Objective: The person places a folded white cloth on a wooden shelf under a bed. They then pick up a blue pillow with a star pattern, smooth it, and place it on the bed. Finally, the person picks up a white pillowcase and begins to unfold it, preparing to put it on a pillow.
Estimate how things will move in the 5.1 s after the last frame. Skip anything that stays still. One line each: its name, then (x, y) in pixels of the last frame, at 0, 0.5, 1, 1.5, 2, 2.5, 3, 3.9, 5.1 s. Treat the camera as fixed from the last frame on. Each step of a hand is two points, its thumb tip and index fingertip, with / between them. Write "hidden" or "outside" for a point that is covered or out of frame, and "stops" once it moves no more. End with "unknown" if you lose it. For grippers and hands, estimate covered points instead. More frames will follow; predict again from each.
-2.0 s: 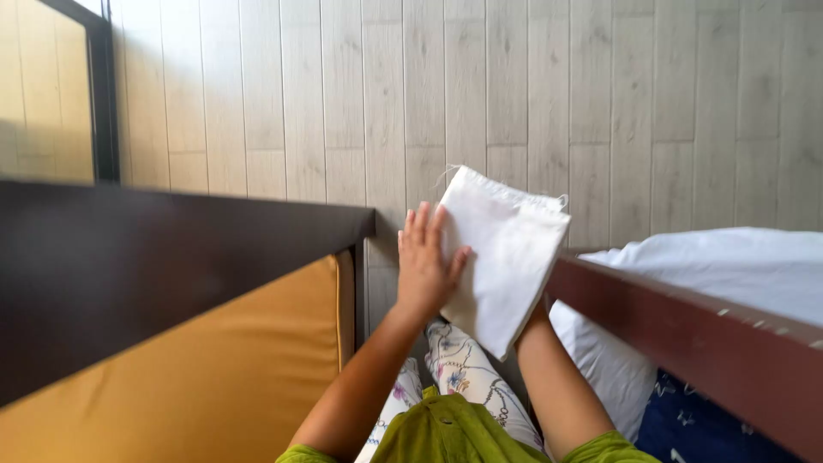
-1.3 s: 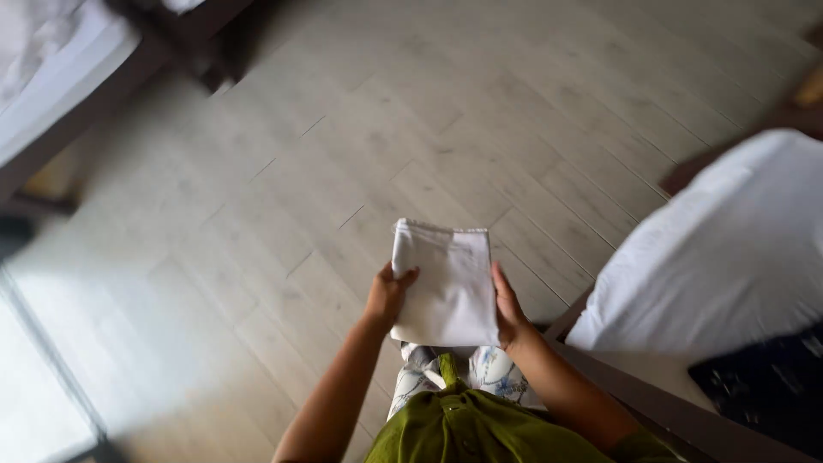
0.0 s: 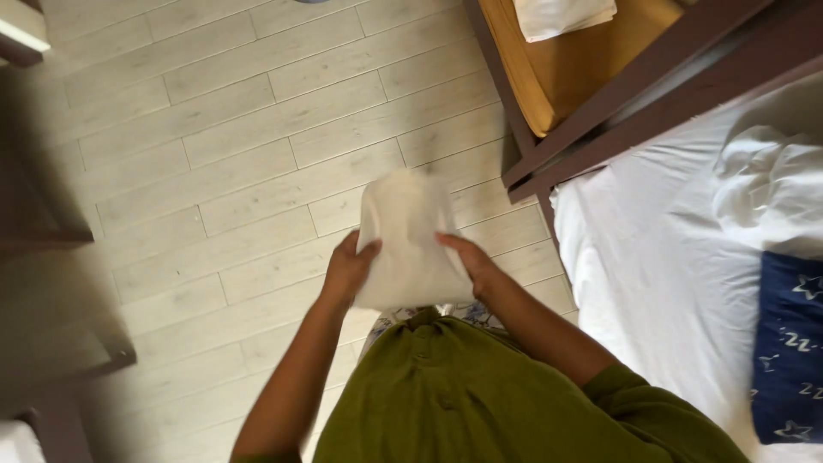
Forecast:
small folded white cloth: (409, 242) (458, 101) (573, 1) outside (572, 3) (572, 3) hidden hidden hidden
blue star-patterned pillow: (791, 347) (791, 347) (791, 347) (791, 347) (791, 347) (791, 347) (791, 347) (792, 405) (722, 299)
left hand: (377, 243)/(374, 235) (439, 57)/(439, 66) outside outside (474, 122)/(496, 98) (477, 234)/(514, 218) (680, 360)/(664, 341) (771, 395)/(775, 392) (755, 298)/(766, 276)
right hand: (452, 221)/(425, 230) (494, 112)/(475, 121) (577, 47)/(565, 51) (556, 51)/(550, 56) (483, 144)/(484, 143) (488, 262)/(489, 253) (572, 374)/(570, 363) (595, 461)/(591, 447) (812, 371)/outside

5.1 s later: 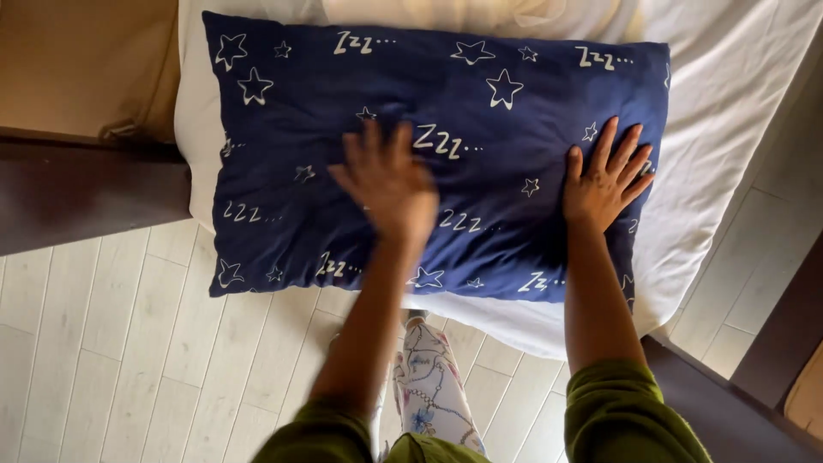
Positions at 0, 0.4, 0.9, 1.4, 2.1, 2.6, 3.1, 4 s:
blue star-patterned pillow: (437, 161) (441, 158) (432, 167) (431, 165) (436, 176) (438, 176) (439, 87) (435, 183)
left hand: (422, 162)/(406, 127) (518, 114)/(506, 65) (321, 110)/(299, 78) (450, 83)/(409, 46) (353, 154)/(322, 122) (255, 154)/(229, 153) (164, 119)/(153, 84) (329, 173)/(309, 138)
right hand: (573, 147)/(614, 120) (593, 159)/(629, 130) (362, 193)/(366, 147) (555, 133)/(585, 102) (426, 191)/(438, 151) (629, 158)/(664, 173) (809, 247)/(821, 194) (541, 202)/(594, 175)

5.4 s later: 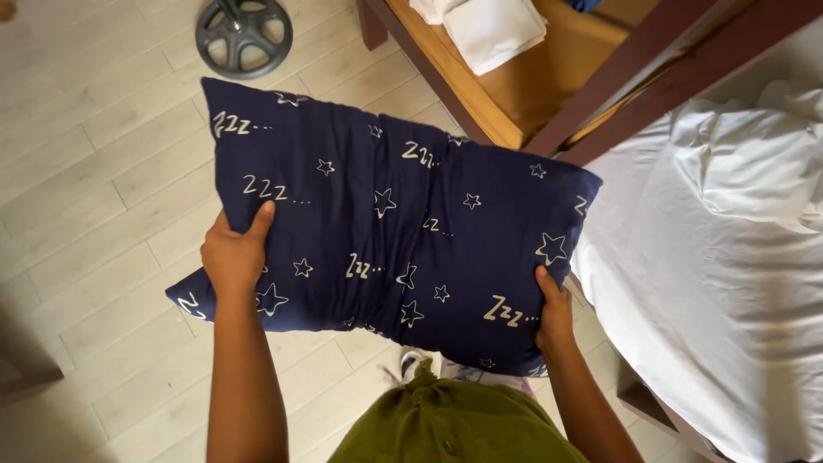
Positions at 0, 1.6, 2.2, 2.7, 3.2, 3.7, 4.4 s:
blue star-patterned pillow: (392, 225) outside outside outside stops
left hand: (273, 203)/(251, 212) outside outside outside (368, 109)/(397, 85) (412, 235)/(447, 231) (540, 277)/(567, 259)

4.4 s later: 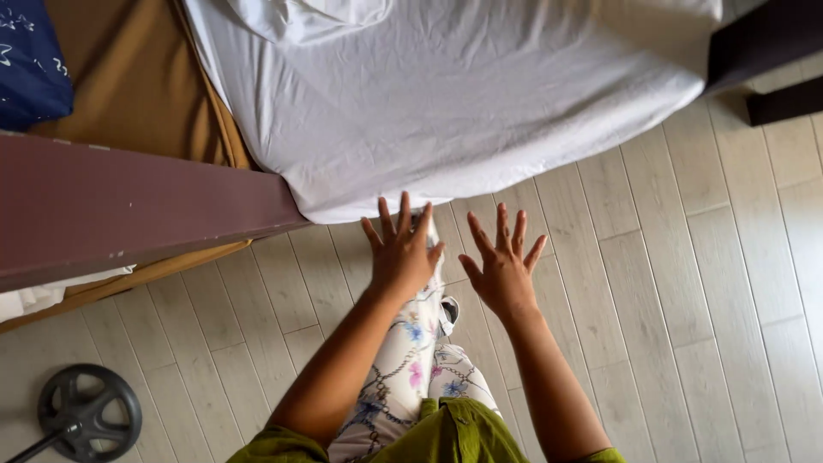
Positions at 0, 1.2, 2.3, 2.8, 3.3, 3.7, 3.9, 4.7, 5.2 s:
large crumpled white linen: (311, 18) outside (460, 105) (372, 113) outside (486, 66) (493, 82) (612, 62) (569, 61)
left hand: (445, 247)/(430, 202) (448, 135)/(440, 126) (537, 281)/(492, 292) (295, 316)/(288, 297) (221, 91)/(187, 28) (307, 224)/(312, 198) (289, 229)/(285, 197) (365, 134)/(364, 115) (179, 215)/(149, 197)
right hand: (461, 258)/(470, 216) (483, 173)/(476, 139) (500, 222)/(510, 166) (453, 171)/(448, 158) unknown

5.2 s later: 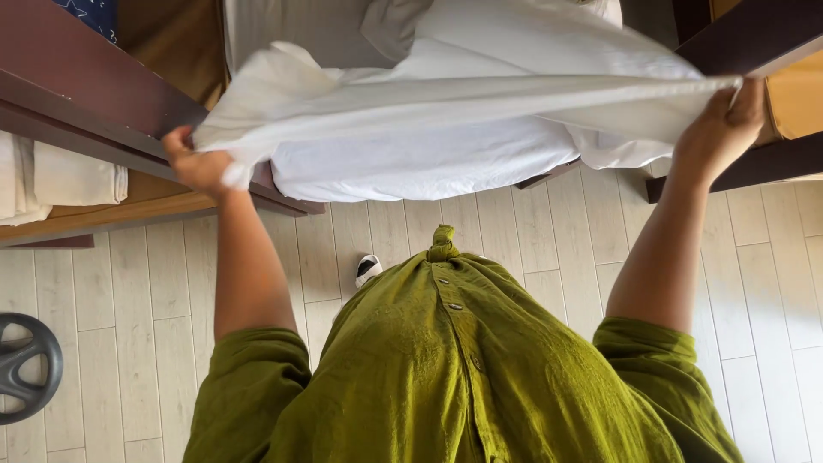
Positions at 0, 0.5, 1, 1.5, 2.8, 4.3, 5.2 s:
large crumpled white linen: (489, 77) (496, 89) (482, 93) (477, 89) (474, 92) (486, 97) (492, 96)
left hand: (208, 143)/(193, 122) (393, 164)/(398, 147) (358, 143)/(363, 128) (407, 145)/(412, 150) (356, 127)/(362, 131) (461, 196)/(440, 189) (398, 146)/(389, 158)
right hand: (722, 91)/(710, 88) (430, 187)/(436, 142) (495, 158)/(488, 173) (436, 175)/(446, 143) (461, 177)/(466, 176) (471, 185)/(469, 185) (461, 172)/(469, 170)

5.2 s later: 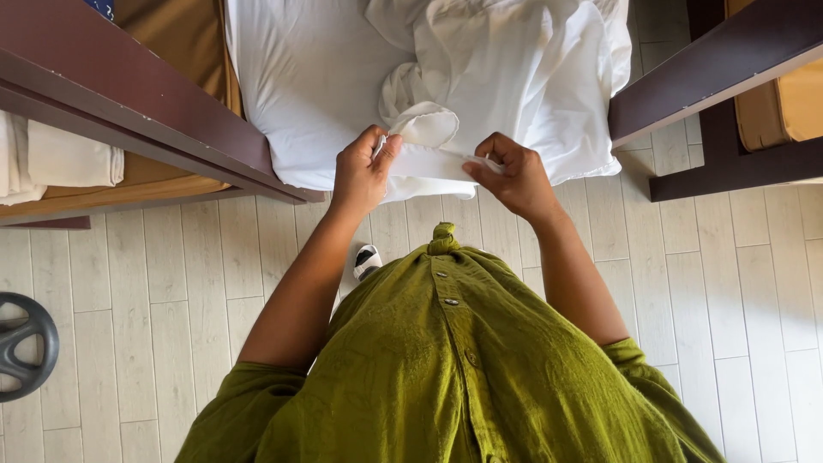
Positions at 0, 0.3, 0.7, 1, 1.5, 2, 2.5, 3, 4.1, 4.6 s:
large crumpled white linen: (502, 93) (499, 93) (500, 91) (494, 96) (482, 96) (497, 93) (500, 101) (499, 108) (496, 111) (485, 114)
left hand: (403, 141)/(394, 152) (414, 150)/(402, 157) (388, 140)/(379, 152) (349, 118)/(341, 139) (320, 107)/(310, 104) (482, 193)/(474, 177) (462, 197)/(438, 201) (422, 158)/(402, 179) (392, 141)/(368, 155) (327, 105)/(313, 133)
right hand: (466, 170)/(475, 168) (497, 144)/(492, 140) (493, 165)/(487, 167) (511, 170)/(515, 168) (533, 151)/(536, 154) (481, 177)/(476, 176) (490, 170)/(490, 166) (493, 171)/(486, 170) (585, 156)/(582, 153) (543, 187)/(553, 188)

